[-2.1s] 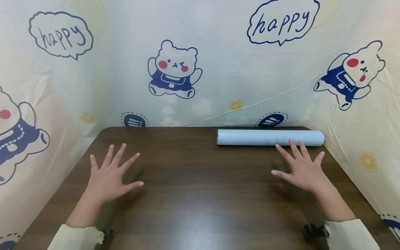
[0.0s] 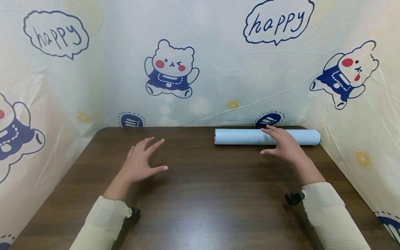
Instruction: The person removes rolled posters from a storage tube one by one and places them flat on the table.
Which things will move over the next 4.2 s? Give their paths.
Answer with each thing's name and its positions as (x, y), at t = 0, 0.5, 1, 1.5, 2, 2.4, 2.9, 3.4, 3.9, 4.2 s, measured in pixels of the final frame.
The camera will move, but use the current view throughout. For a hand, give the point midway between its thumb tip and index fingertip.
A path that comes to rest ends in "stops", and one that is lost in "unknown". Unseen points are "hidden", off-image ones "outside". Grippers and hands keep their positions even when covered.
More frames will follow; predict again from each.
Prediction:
light blue storage tube: (267, 137) (267, 137) (267, 137) (267, 137) (266, 141) (265, 143) (264, 145) (261, 147) (257, 148) (256, 149)
racing driver poster with white back: hidden hidden hidden hidden hidden (212, 141) (209, 147) (205, 151) (201, 153) (200, 154)
left hand: (159, 153) (166, 151) (174, 152) (178, 152) unknown
right hand: (257, 142) (253, 140) (247, 138) (245, 137) (244, 141) (244, 142) (244, 147) (242, 150) (238, 151) (238, 152)

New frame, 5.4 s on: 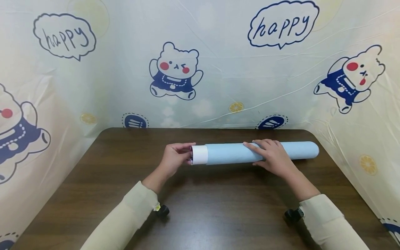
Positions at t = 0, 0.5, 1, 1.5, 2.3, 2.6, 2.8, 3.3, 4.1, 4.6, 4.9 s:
light blue storage tube: (263, 152) (264, 152) (266, 153) (267, 153) (270, 154) (271, 154) (274, 153) (274, 153) (275, 156) stops
racing driver poster with white back: (199, 155) (198, 155) (196, 155) (193, 155) (190, 155) (190, 155) (191, 156) (190, 156) (189, 154) (185, 154) (181, 153)
left hand: (188, 149) (185, 149) (180, 148) (173, 148) (164, 148) (161, 146) (161, 141) (188, 155) (191, 156) (180, 154) (187, 155)
right hand: (244, 155) (245, 155) (246, 155) (247, 155) (249, 156) (251, 156) (252, 156) (251, 156) (251, 157) (254, 158) (251, 158)

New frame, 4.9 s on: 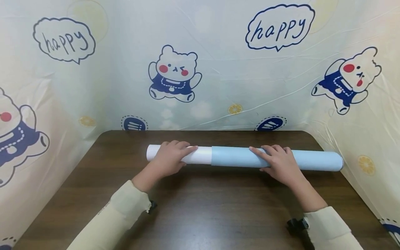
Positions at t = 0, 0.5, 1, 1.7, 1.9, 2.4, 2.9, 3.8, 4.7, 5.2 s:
light blue storage tube: (276, 158) (274, 158) (277, 159) (281, 159) (281, 160) (281, 159) (286, 160) (306, 165) (326, 174) (334, 175)
racing driver poster with white back: (180, 155) (176, 155) (172, 153) (167, 153) (166, 153) (162, 154) (157, 151) (163, 151) stops
left hand: (186, 157) (189, 157) (179, 156) (167, 153) (163, 154) (155, 154) (144, 153) (151, 151) (153, 153) (153, 153)
right hand: (250, 160) (248, 160) (251, 160) (255, 160) (255, 160) (256, 160) (261, 157) (280, 152) (301, 156) (312, 157)

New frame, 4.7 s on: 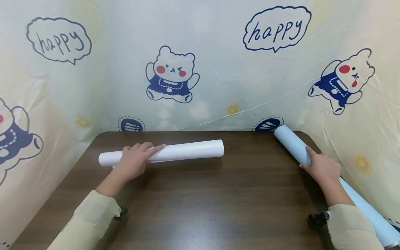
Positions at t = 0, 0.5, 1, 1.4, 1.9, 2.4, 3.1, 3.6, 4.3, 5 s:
light blue storage tube: (324, 174) (332, 175) stops
racing driver poster with white back: (163, 153) (163, 153) (163, 154) (164, 154) (167, 153) (183, 148) (218, 141) (216, 159) (217, 172) (217, 174)
left hand: (150, 154) (151, 155) (151, 155) (152, 155) (153, 154) (168, 150) (202, 147) (208, 155) (209, 168) (208, 183)
right hand: (298, 156) (309, 157) (307, 155) (307, 157) (304, 156) (272, 153) (220, 137) (218, 142) (217, 158) (227, 161)

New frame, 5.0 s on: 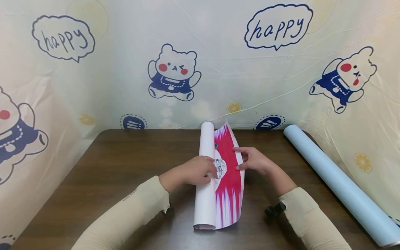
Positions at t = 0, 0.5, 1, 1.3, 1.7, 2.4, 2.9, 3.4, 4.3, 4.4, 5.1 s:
racing driver poster with white back: (218, 172) (218, 173) (216, 174) (217, 174) (219, 173) (217, 173) (216, 173) (214, 173) (203, 174) stops
left hand: (209, 180) (197, 186) (185, 184) (182, 184) (176, 182) (166, 179) (156, 176) (148, 173) (119, 178) (118, 178) (110, 180)
right hand: (228, 158) (237, 160) (244, 162) (248, 163) (253, 164) (260, 163) (266, 162) (272, 163) (276, 177) (276, 179) (287, 174)

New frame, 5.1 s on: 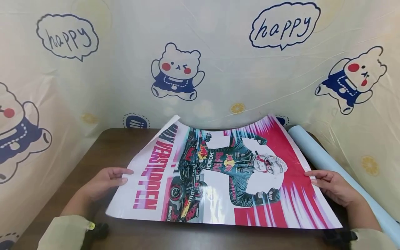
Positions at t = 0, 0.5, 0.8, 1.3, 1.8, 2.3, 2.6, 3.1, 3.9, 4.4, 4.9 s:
left hand: (125, 178) (125, 180) (124, 179) (127, 182) (132, 185) (125, 187) (136, 172) (151, 149) (140, 149) stops
right hand: (304, 177) (304, 181) (304, 180) (302, 181) (292, 181) (290, 185) (285, 169) (276, 143) (282, 141) stops

